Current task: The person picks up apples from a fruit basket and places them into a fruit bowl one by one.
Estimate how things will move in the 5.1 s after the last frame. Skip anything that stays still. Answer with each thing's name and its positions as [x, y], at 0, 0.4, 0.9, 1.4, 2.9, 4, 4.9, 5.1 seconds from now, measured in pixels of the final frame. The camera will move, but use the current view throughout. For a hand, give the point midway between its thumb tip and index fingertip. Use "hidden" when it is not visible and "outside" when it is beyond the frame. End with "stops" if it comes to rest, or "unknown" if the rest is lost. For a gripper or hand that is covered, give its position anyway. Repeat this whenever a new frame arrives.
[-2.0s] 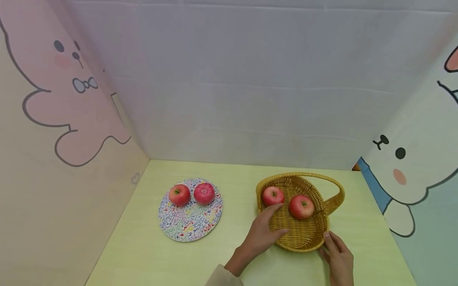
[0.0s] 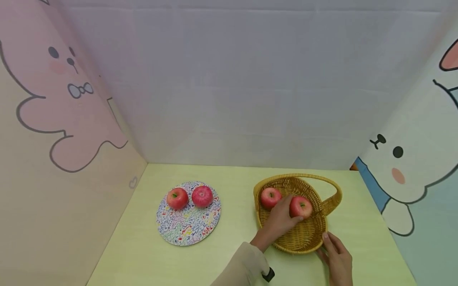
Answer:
red apple: [301, 208] [301, 208] [301, 207] [301, 207] [302, 205] [293, 212] [256, 207] [248, 206]

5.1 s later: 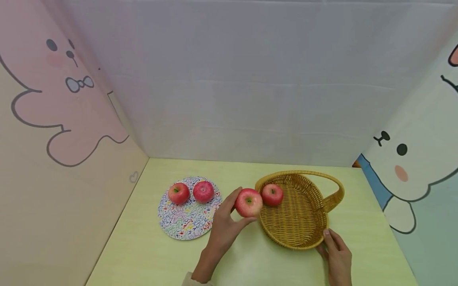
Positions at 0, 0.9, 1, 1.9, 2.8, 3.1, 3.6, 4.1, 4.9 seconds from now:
red apple: [249, 203] [218, 202] [214, 203] [188, 210] [175, 217] stops
left hand: [247, 203] [217, 203] [213, 203] [186, 208] [174, 215] [173, 215] [172, 216] [171, 217] [179, 211]

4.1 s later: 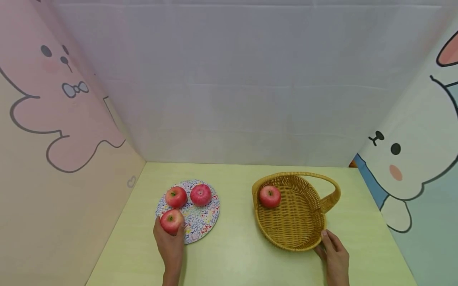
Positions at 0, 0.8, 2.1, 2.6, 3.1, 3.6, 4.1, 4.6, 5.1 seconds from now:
left hand: [168, 221] [176, 214] [232, 213] [258, 217] [272, 211] [275, 203] [273, 198] [275, 197] [273, 193]

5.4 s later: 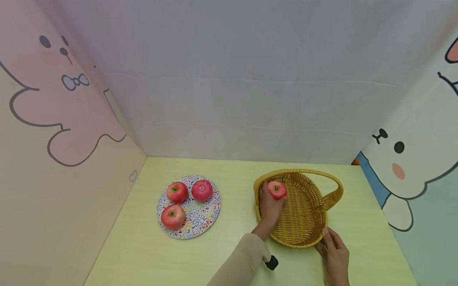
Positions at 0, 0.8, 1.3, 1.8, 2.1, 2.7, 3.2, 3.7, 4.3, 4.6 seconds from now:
red apple: [276, 191] [277, 191] [282, 191] [289, 201] [290, 205] [289, 217] [277, 222] [262, 221] [236, 209] [225, 209]
left hand: [275, 189] [276, 188] [281, 188] [289, 198] [292, 204] [292, 216] [278, 222] [263, 219] [236, 206] [224, 206]

